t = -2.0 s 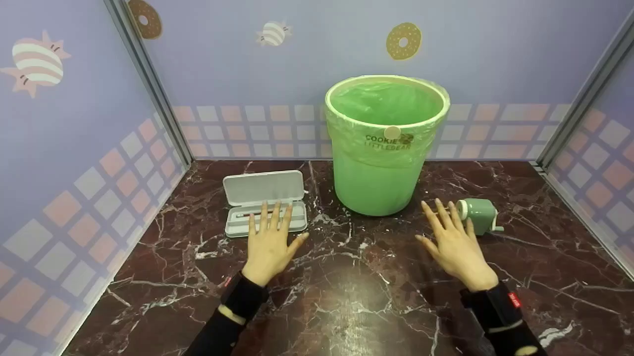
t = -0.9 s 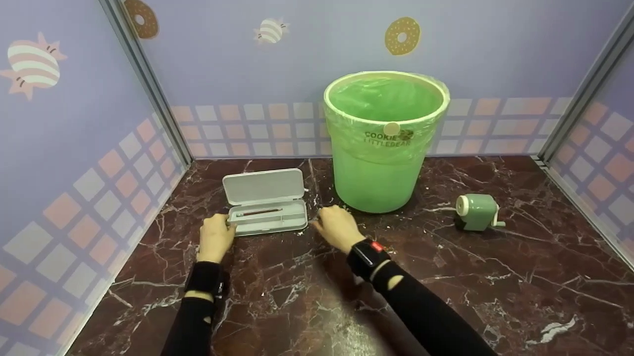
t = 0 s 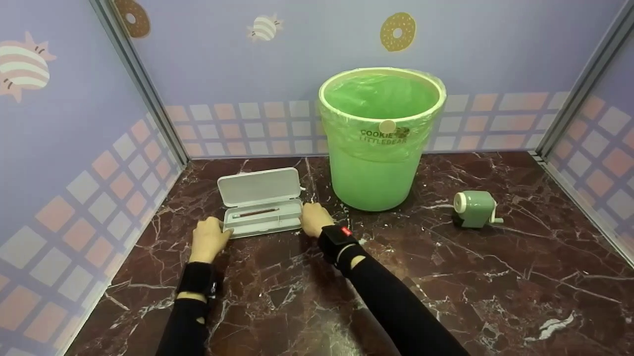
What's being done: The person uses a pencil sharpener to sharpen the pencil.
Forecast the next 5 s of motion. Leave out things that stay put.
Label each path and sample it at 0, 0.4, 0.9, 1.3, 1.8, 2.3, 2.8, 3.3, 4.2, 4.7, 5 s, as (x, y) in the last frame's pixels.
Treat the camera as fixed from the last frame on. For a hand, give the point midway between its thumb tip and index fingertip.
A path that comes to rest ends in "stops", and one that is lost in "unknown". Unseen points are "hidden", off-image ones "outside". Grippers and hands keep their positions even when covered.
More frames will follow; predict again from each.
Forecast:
white plastic pencil case: (261, 203) (263, 210) (270, 216) (276, 223) (284, 237) (291, 241) stops
red pencil: (256, 213) (259, 221) (265, 232) (271, 240) (279, 249) (286, 258) stops
left hand: (225, 226) (224, 231) (226, 239) (232, 245) (238, 256) (244, 260) (248, 259) (248, 259) (273, 249) (275, 254) (276, 253)
right hand: (300, 212) (306, 215) (311, 220) (319, 225) (329, 243) (336, 249) stops

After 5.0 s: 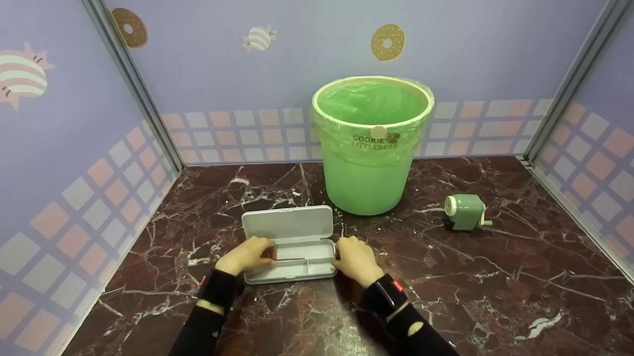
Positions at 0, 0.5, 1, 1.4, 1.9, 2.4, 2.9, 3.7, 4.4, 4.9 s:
red pencil: (282, 259) (285, 252) (290, 249) (292, 249) (292, 250) (291, 250) (291, 250) (291, 250) (292, 251) (300, 253)
green hand-crank pencil sharpener: (465, 212) (465, 212) (465, 212) (465, 212) (463, 212) (463, 212) (462, 215) (432, 233) (404, 246) (395, 248)
left hand: (271, 257) (270, 250) (274, 247) (275, 248) (275, 248) (275, 249) (274, 249) (274, 249) (277, 250) (283, 251)
right hand: (333, 257) (333, 257) (342, 246) (394, 214) (444, 196) (450, 206) (449, 210) (424, 227) (397, 238) (385, 240)

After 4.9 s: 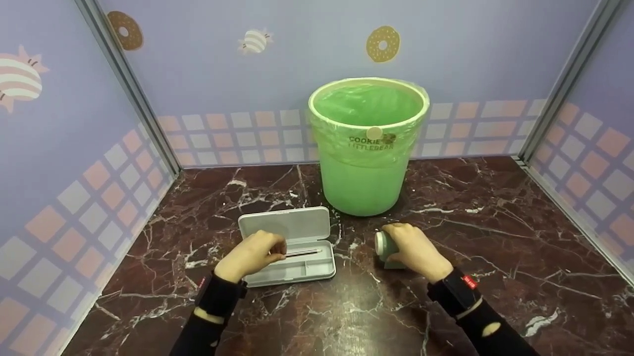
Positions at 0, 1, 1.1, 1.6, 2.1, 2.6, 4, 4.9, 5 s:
red pencil: (297, 254) (338, 247) (340, 248) (345, 247) (348, 248) (353, 246) (340, 246) stops
green hand-crank pencil sharpener: (392, 248) (378, 251) stops
left hand: (281, 252) (322, 244) (325, 244) (332, 246) (336, 245) (342, 242) (381, 240) stops
right hand: (383, 240) (368, 243) (368, 244) (372, 246) (371, 245) (367, 245) (400, 228) (400, 243) (400, 246)

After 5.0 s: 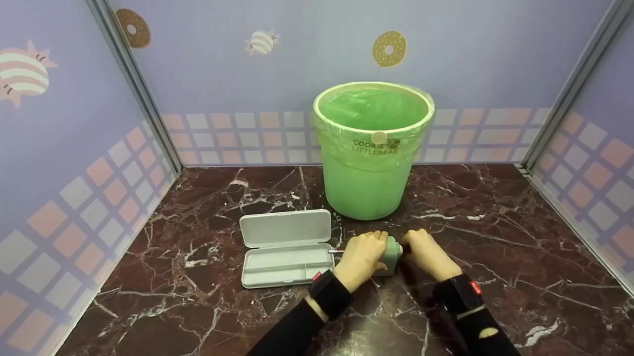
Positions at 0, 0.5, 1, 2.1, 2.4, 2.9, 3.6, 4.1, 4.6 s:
right hand: (401, 251) (406, 262) (405, 265) (407, 256) (405, 241) (399, 230) (402, 248) (405, 262) (408, 266)

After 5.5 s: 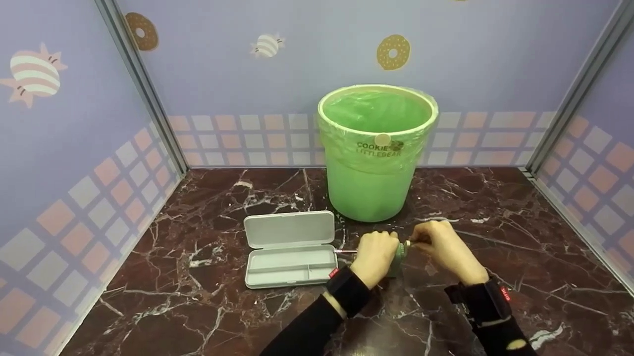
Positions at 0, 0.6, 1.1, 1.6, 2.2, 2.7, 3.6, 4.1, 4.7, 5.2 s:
right hand: (407, 243) (400, 231) (402, 241) (405, 255) (411, 266) (411, 263) (409, 253) (406, 246) (405, 238) (400, 231)

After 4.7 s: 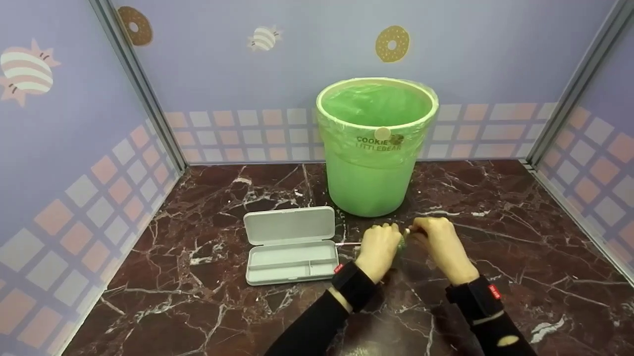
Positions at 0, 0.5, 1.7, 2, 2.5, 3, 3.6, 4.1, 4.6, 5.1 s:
right hand: (406, 232) (401, 225) (411, 256) (415, 256) (410, 245) (407, 227) (403, 225) (406, 233) (408, 246) (413, 257)

